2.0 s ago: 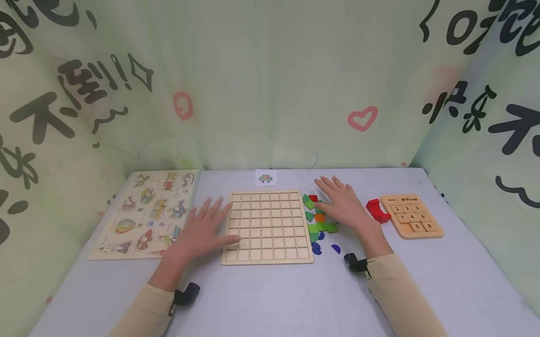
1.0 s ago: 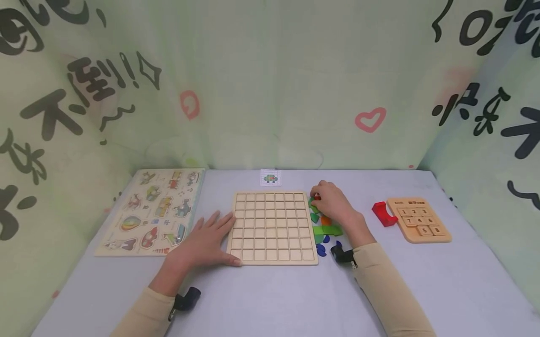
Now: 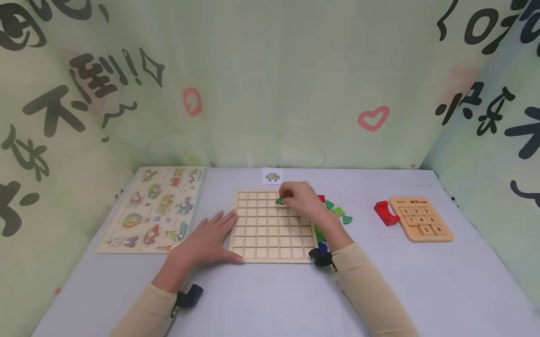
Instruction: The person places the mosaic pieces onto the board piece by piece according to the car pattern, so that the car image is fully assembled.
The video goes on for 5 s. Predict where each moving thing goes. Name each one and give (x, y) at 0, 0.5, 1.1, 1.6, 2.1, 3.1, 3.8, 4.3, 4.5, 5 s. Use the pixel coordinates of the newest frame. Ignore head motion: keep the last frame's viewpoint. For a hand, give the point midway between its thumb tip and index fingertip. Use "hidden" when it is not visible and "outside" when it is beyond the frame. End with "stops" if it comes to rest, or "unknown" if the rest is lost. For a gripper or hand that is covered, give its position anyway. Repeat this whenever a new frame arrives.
dark green quarter-circle tile: (279, 201) (262, 210) stops
light green square tile: (318, 206) (318, 206) (318, 206) (318, 206) (317, 206) (293, 201) (272, 211) stops
right hand: (288, 199) (270, 206) (273, 212) (301, 203) (324, 202) (301, 198) (281, 207) (283, 212) (287, 210) (323, 197)

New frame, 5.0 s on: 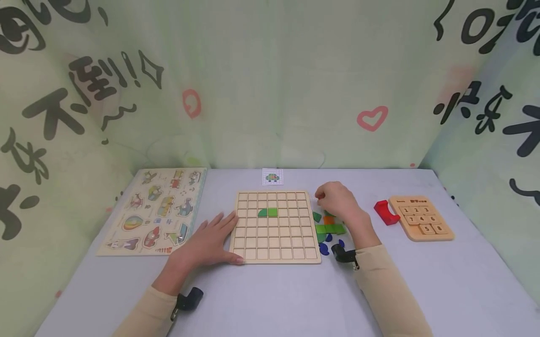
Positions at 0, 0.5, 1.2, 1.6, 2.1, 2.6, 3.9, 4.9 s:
dark green quarter-circle tile: (329, 204) (328, 203) (315, 198) (293, 203) (283, 211) stops
dark green quarter-circle tile: (329, 213) (329, 213) (329, 213) (329, 213) (329, 213) (329, 213) (326, 211) (302, 198)
right hand: (323, 198) (334, 203) (321, 194) (302, 201) (291, 207) (290, 210) (332, 209) (309, 196)

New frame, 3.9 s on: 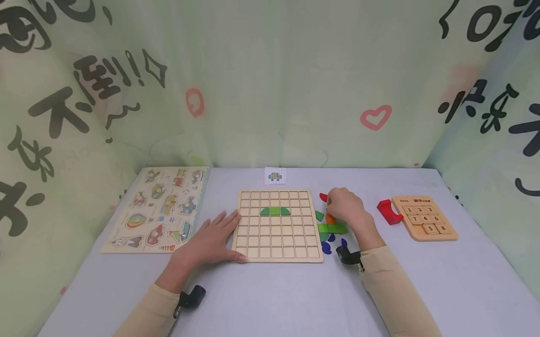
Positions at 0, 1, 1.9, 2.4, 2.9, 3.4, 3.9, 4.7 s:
dark green quarter-circle tile: (329, 211) (304, 197) (257, 218) (254, 222) stops
light green square tile: (343, 211) (343, 211) (343, 211) (343, 211) (343, 211) (343, 209) (344, 207) (308, 207)
right hand: (334, 209) (312, 195) (266, 215) (263, 217) (275, 217) (332, 207) (345, 208) (313, 204)

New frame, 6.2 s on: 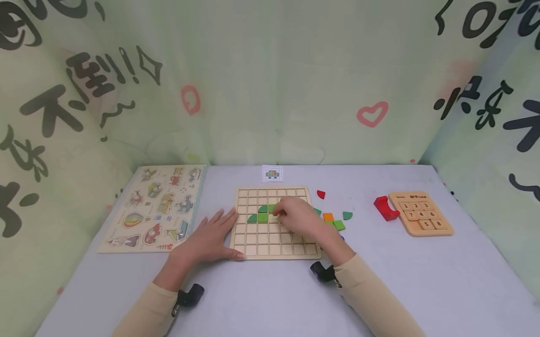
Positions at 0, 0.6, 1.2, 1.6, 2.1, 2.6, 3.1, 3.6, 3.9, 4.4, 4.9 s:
orange square tile: (328, 217) (327, 216) (325, 210) (289, 210) (273, 218) stops
red quarter-circle tile: (321, 195) (321, 195) (321, 195) (321, 195) (321, 195) (321, 195) (320, 195) (320, 196) (320, 194) (287, 213) (281, 217)
right hand: (284, 215) (330, 209) (332, 209) (298, 208) (281, 213) (281, 215) (300, 199) (324, 198) (323, 195) (294, 211) (288, 219)

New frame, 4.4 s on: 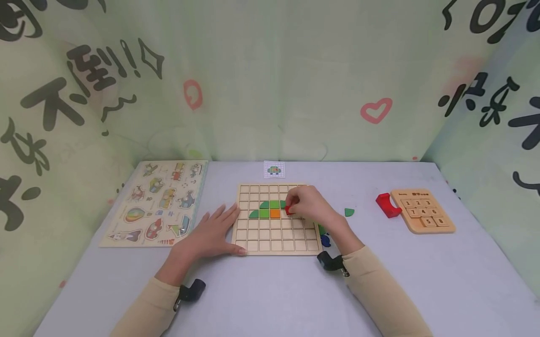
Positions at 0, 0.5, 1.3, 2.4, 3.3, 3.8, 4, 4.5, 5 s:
dark green quarter-circle tile: (318, 209) (318, 209) (318, 207) (319, 211) (315, 198) (295, 209) stops
right hand: (296, 208) (289, 215) (323, 209) (324, 213) (321, 200) (303, 209) (302, 212) (322, 213) (348, 209)

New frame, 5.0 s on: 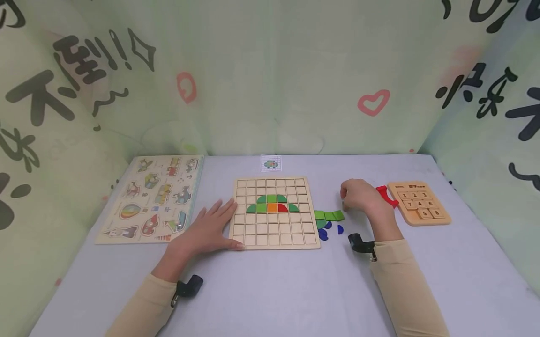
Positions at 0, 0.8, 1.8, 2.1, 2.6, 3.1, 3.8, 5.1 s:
dark green quarter-circle tile: (345, 206) (293, 202) (250, 217) stops
light green square tile: (320, 214) (320, 214) (320, 214) (320, 214) (320, 214) (320, 214) (320, 214) (269, 213)
right hand: (345, 203) (301, 201) (259, 217) (258, 217) (258, 215) (262, 216) (320, 207) (275, 209)

